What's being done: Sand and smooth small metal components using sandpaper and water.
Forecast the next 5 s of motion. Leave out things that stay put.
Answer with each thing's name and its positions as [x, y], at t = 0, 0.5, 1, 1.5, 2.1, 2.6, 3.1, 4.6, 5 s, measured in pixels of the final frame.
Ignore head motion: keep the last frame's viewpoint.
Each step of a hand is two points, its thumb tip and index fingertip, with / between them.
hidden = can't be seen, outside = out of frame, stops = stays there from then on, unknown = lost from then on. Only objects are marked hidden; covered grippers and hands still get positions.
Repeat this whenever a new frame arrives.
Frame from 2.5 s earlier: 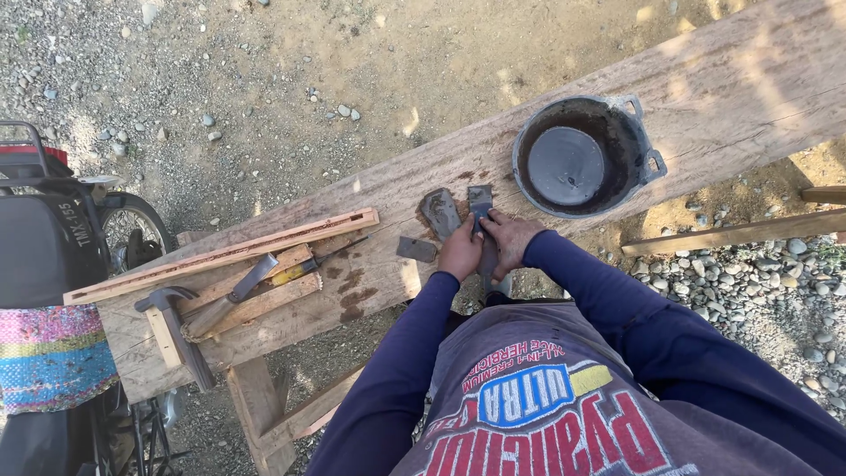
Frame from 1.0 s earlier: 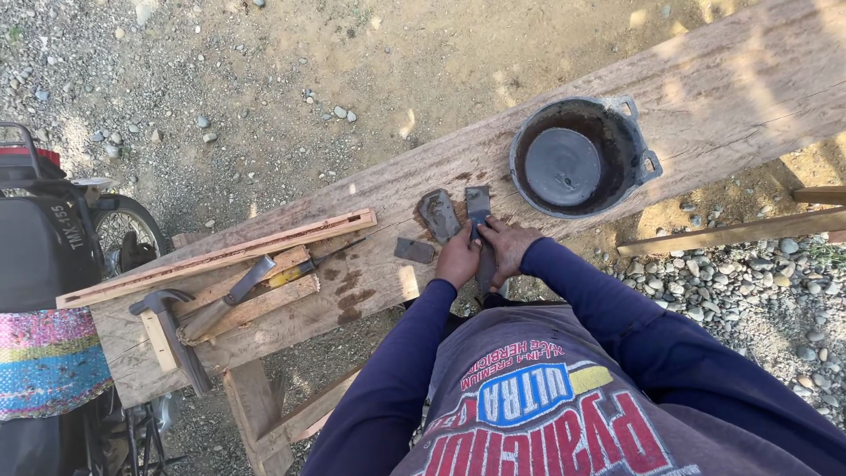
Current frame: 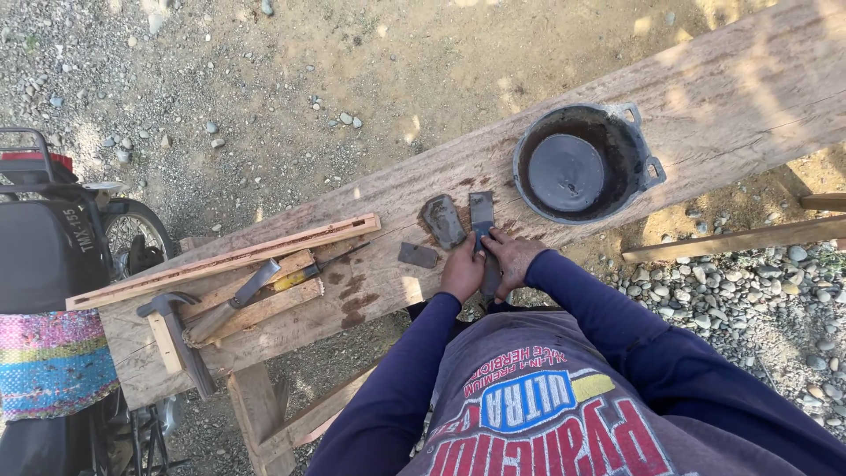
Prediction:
left hand: [482, 252]/[473, 231] [481, 254]/[473, 233] [483, 256]/[474, 235] [482, 255]/[474, 233] [481, 251]/[473, 230] [480, 247]/[471, 226] [476, 261]/[464, 241] [492, 293]/[474, 290] [493, 296]/[475, 292]
right hand: [503, 304]/[486, 235] [504, 307]/[485, 236] [505, 309]/[487, 239] [505, 308]/[487, 238] [502, 304]/[485, 234] [502, 300]/[483, 231] [486, 270]/[487, 235] [511, 252]/[491, 258] [539, 216]/[495, 246]

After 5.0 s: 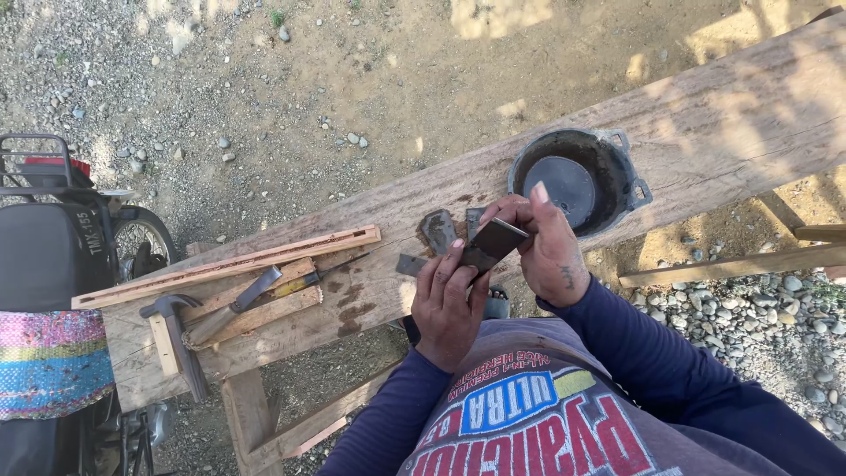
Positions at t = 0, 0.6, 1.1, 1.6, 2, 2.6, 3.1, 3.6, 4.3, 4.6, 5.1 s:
flat dark metal blade: [488, 250] [488, 257] [493, 256] [494, 258] [494, 263] [495, 262] [495, 262] [494, 261] [505, 258] stops
left hand: [488, 274]/[470, 267] [491, 280]/[473, 271] [491, 284]/[473, 275] [497, 287]/[474, 274] [504, 293]/[476, 276] [506, 292]/[478, 275] stops
right hand: [533, 195]/[491, 224] [504, 228]/[499, 241] [538, 206]/[503, 241] [524, 212]/[499, 232] [519, 219]/[493, 227] [527, 217]/[498, 229] [527, 220]/[497, 229] [531, 221]/[502, 226] [525, 208]/[504, 230] stops

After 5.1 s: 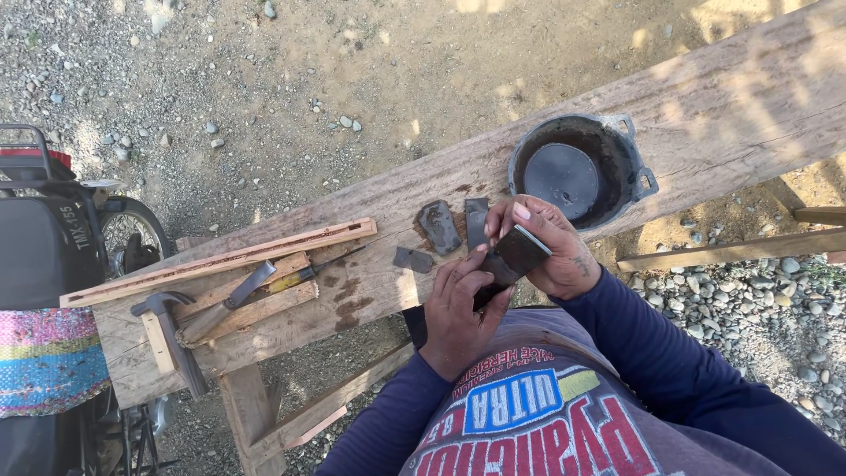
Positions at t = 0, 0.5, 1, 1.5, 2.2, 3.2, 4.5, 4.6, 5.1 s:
flat dark metal blade: [509, 262] [510, 262] [510, 265] [509, 267] [507, 267] [539, 205] [567, 165] [565, 164] [517, 223]
left hand: [512, 293]/[487, 276] [512, 295]/[488, 276] [512, 297]/[487, 278] [514, 298]/[487, 279] [514, 298]/[486, 280] [520, 252]/[500, 223] [489, 265]/[478, 248] [490, 269]/[479, 251] [495, 265]/[489, 245]
right hand: [523, 209]/[508, 233] [525, 210]/[509, 234] [526, 215]/[508, 236] [533, 220]/[512, 236] [541, 227]/[511, 234] [534, 189]/[535, 172] [567, 177]/[567, 151] [567, 176]/[568, 151] [499, 225]/[512, 191]

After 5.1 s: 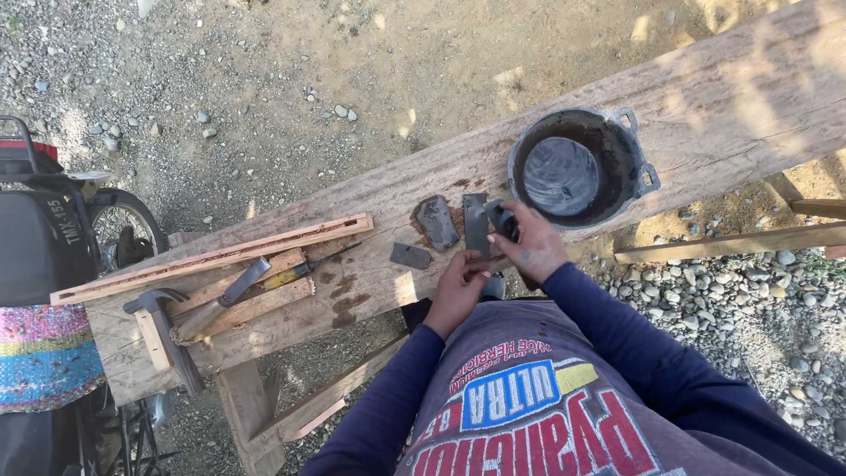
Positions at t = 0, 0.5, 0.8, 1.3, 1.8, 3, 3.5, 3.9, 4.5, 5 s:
flat dark metal blade: [509, 234] [485, 267] stops
left hand: [487, 274]/[482, 254] [479, 280]/[475, 255] [477, 283]/[477, 258] [478, 272]/[470, 240] [483, 269]/[474, 240] [483, 271]/[476, 244] [472, 280]/[479, 248] stops
right hand: [492, 236]/[504, 202] [495, 254]/[490, 236] [500, 287]/[483, 245] [495, 282]/[483, 242] [495, 282]/[484, 242] [497, 287]/[486, 247] [497, 286]/[488, 247] [497, 287]/[488, 247] [499, 288]/[487, 246] [504, 287]/[488, 246]

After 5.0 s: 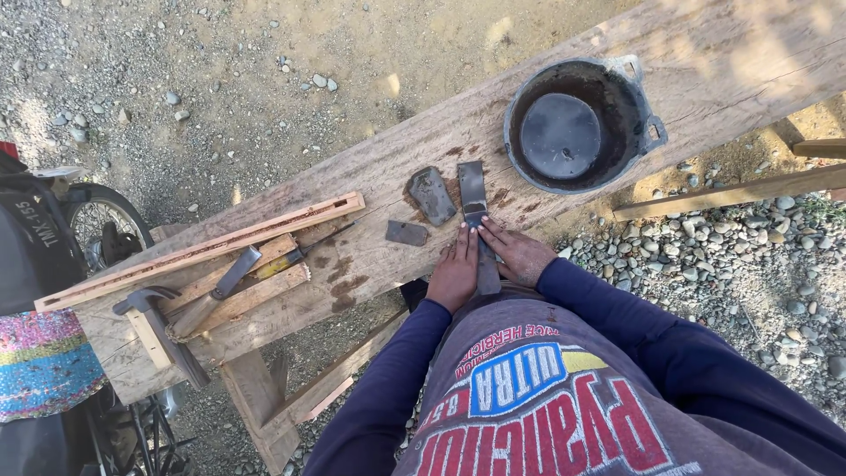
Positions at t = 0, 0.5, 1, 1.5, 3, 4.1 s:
right hand: [500, 267]/[480, 226] [497, 261]/[478, 220] [494, 260]/[475, 222] [495, 262]/[478, 223] [498, 255]/[478, 216] [495, 245]/[478, 207]

